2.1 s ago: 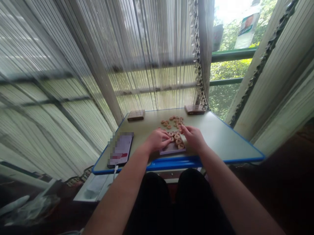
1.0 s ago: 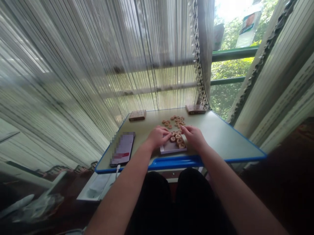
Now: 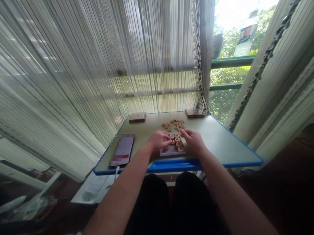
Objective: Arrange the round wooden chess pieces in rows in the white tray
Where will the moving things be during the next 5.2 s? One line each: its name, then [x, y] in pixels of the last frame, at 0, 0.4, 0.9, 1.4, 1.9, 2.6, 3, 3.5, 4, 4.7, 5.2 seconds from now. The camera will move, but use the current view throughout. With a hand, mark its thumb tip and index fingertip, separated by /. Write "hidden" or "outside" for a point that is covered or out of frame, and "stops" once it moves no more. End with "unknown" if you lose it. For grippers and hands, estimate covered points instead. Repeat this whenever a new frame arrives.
round wooden chess piece: hidden hidden hidden hidden hidden hidden hidden [167, 123] [167, 122] [166, 121] [171, 136]
left hand: [173, 142]/[172, 142] [173, 142]/[172, 143] [160, 127]/[161, 125] [169, 121]/[171, 120] [169, 122]/[170, 122] [171, 120]/[174, 120] [171, 120]/[171, 122] [174, 123]/[173, 120] [173, 123]/[173, 119] [172, 124]/[170, 119] [174, 140]/[172, 135]
right hand: [181, 130]/[180, 137] [181, 131]/[180, 136] [181, 127]/[180, 127] [176, 126]/[175, 125] [176, 128]/[175, 128] [183, 123]/[182, 122] [178, 125]/[179, 124] [176, 120]/[176, 119] [174, 119]/[174, 119] [172, 123]/[171, 121] [173, 138]/[172, 134]

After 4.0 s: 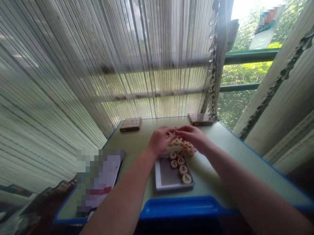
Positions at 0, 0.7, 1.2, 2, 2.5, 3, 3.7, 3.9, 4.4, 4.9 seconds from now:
round wooden chess piece: [168, 135] [166, 136] [173, 158] [173, 162] [172, 162] [174, 162] [172, 161] [172, 161] hidden hidden
left hand: [176, 137]/[175, 132] [174, 140]/[172, 133] [177, 166]/[175, 157] [174, 170]/[171, 162] [175, 169]/[172, 161] [173, 169]/[172, 160] [171, 168]/[171, 161] [172, 168]/[171, 161] [163, 152]/[159, 148] [164, 153]/[161, 149]
right hand: [177, 133]/[177, 132] [174, 139]/[173, 134] [176, 163]/[175, 155] [181, 151]/[181, 150] [181, 152]/[181, 153] [179, 155]/[179, 155] [180, 155]/[179, 155] [178, 161]/[176, 159] [176, 167]/[174, 168] [175, 167]/[172, 167]

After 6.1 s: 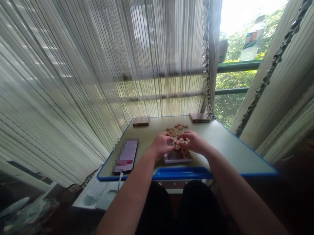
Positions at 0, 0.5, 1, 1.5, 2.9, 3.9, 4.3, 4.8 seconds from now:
round wooden chess piece: hidden hidden hidden hidden hidden [174, 132] [175, 130] [177, 123]
left hand: [177, 146]/[175, 143] [178, 148]/[177, 143] [178, 149]/[176, 148] [177, 149]/[176, 149] [169, 139]/[172, 139] [175, 129]/[176, 129] [176, 130]/[177, 129] [181, 125]/[180, 120]
right hand: [180, 143]/[178, 140] [178, 147]/[178, 144] [180, 144]/[182, 143] [178, 147]/[181, 145] [188, 132]/[187, 131] [179, 134]/[179, 133] [179, 133]/[180, 132] [180, 125]/[180, 122]

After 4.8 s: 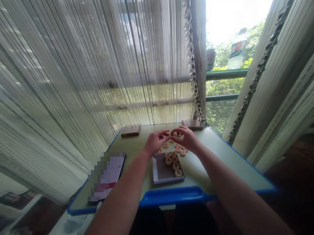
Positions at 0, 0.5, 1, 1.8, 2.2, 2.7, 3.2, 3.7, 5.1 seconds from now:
round wooden chess piece: [168, 136] [170, 133] [163, 149] [163, 169] [166, 168] [169, 170] stops
left hand: [172, 137]/[171, 132] [170, 136]/[170, 132] [165, 151]/[163, 146] [165, 174]/[163, 166] [167, 173]/[165, 166] [170, 174]/[167, 171] [168, 172]/[167, 171] [172, 174]/[168, 172] [168, 171]/[166, 170]
right hand: [171, 137]/[171, 134] [173, 136]/[171, 133] [172, 147]/[170, 144] [179, 152]/[178, 155] [177, 158]/[176, 157] [178, 157]/[177, 159] [178, 157]/[178, 159] [180, 158]/[178, 157] [181, 157]/[179, 158]

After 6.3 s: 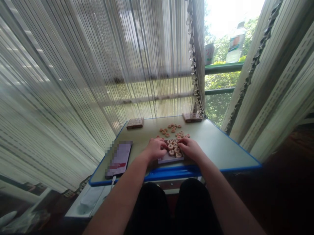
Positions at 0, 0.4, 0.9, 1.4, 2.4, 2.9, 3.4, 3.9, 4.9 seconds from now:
left hand: [166, 150]/[170, 150] [166, 151]/[169, 150] [167, 150]/[169, 149] [168, 149]/[169, 149] [168, 148]/[168, 148] [172, 154]/[168, 154] [171, 149]/[167, 149] [168, 122]/[168, 121] [175, 130]/[174, 126]
right hand: [179, 144]/[177, 144] [173, 148]/[170, 147] [170, 146]/[169, 146] [171, 146]/[169, 146] [176, 144]/[173, 144] [177, 144]/[174, 144] [187, 138]/[184, 136] [183, 128]/[182, 127] [175, 126]/[175, 124]

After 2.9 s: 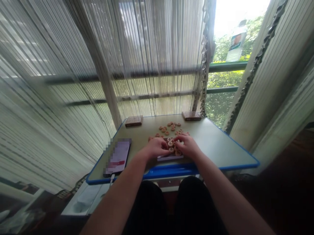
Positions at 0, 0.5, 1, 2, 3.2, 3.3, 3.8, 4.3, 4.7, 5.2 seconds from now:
round wooden chess piece: hidden hidden hidden [173, 123] [166, 133] [168, 139] [171, 144] [171, 147] stops
left hand: [172, 152]/[168, 152] [171, 146]/[167, 147] [168, 120]/[168, 119] [174, 128]/[174, 124] [167, 135]/[167, 129] [169, 143]/[168, 139] [172, 149]/[171, 144] [172, 151]/[170, 148] stops
right hand: [176, 142]/[173, 142] [187, 136]/[184, 134] [182, 126]/[181, 125] [175, 124]/[175, 122] [174, 139]/[173, 135] [175, 143]/[175, 139] [174, 148]/[172, 144] [175, 144]/[174, 143] [180, 137]/[179, 140] [180, 137]/[179, 140]

